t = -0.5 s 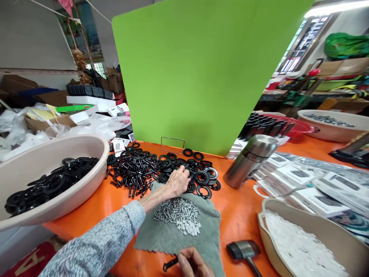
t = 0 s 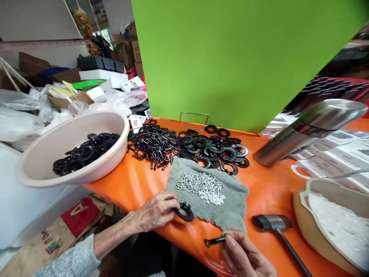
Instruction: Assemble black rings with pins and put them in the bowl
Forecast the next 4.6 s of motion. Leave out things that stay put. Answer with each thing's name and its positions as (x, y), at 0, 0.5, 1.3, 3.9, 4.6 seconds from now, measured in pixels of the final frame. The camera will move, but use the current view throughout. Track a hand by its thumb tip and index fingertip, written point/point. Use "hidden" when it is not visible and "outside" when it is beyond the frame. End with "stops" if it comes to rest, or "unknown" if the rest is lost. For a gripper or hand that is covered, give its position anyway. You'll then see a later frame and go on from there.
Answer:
black plastic ring: (184, 212) (182, 222) (179, 223) (181, 222) (173, 217)
short black rod: hidden (205, 239) (184, 214) (181, 218) (174, 212)
left hand: (171, 209)/(180, 211) (182, 232)/(186, 216) (183, 218)/(184, 219) (177, 220)/(180, 228) (173, 212)/(173, 216)

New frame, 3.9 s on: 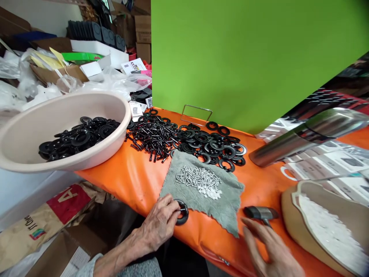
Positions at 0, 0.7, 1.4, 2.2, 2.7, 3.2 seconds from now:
black plastic ring: (180, 213) (175, 209) (178, 210) (177, 217) (167, 210) (166, 211)
short black rod: (181, 209) (176, 204) (177, 204) (176, 211) (168, 204) (168, 205)
left hand: (177, 211)/(179, 219) (175, 204)/(174, 208) (177, 205)/(177, 206) (175, 215)/(175, 220) (170, 202)/(168, 205) (171, 203)/(168, 206)
right hand: (235, 224)/(231, 217) (190, 185)/(189, 188) (184, 214)/(184, 197) (174, 227)/(176, 205) (193, 192)/(190, 193) (185, 216)/(185, 224)

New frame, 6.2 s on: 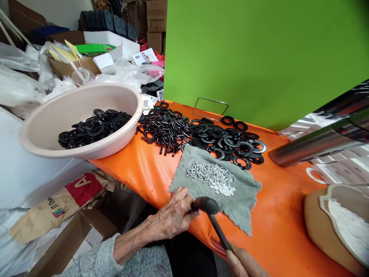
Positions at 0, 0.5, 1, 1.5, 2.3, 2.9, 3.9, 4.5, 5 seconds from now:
black plastic ring: (192, 209) (139, 146) (88, 125) hidden hidden hidden hidden hidden hidden
black plastic ring: hidden hidden hidden hidden hidden hidden hidden (207, 186) (190, 206)
short black rod: hidden hidden hidden hidden (186, 191) (194, 202) hidden (224, 222) (220, 222)
left hand: (195, 212)/(195, 213) (147, 150)/(147, 143) (100, 117)/(95, 118) (164, 151)/(162, 148) (191, 190)/(190, 194) (193, 206)/(193, 205) (229, 157)/(228, 154) (205, 193)/(208, 193) (190, 216)/(196, 201)

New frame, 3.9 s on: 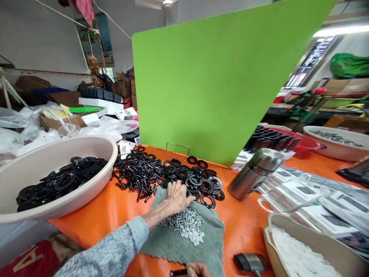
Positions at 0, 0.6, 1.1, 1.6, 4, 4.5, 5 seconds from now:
small hammer: (255, 269) (255, 269) (255, 269) (255, 269) hidden outside outside
black plastic ring: hidden (168, 234) (157, 265) (155, 272) (158, 275) outside outside
short black rod: hidden outside outside (164, 260) (156, 264) outside outside
left hand: (190, 197)/(190, 194) (166, 243)/(169, 242) outside/(163, 257) (158, 263)/(161, 265) (154, 269)/(154, 276) outside outside

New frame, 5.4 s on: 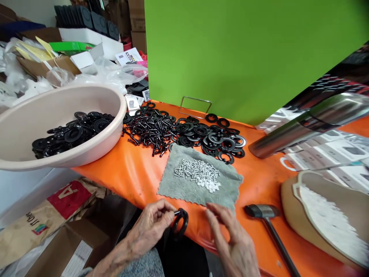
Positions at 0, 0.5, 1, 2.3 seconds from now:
black plastic ring: (179, 223) (170, 213) (168, 212) (174, 217)
short black rod: (176, 213) (171, 204) (168, 203) (174, 216)
left hand: (179, 213)/(178, 220) (170, 200)/(170, 206) (170, 200)/(169, 204) (172, 213)/(175, 220)
right hand: (208, 217)/(204, 207) (191, 181)/(192, 183) (188, 195)/(184, 194) (180, 228)/(177, 216)

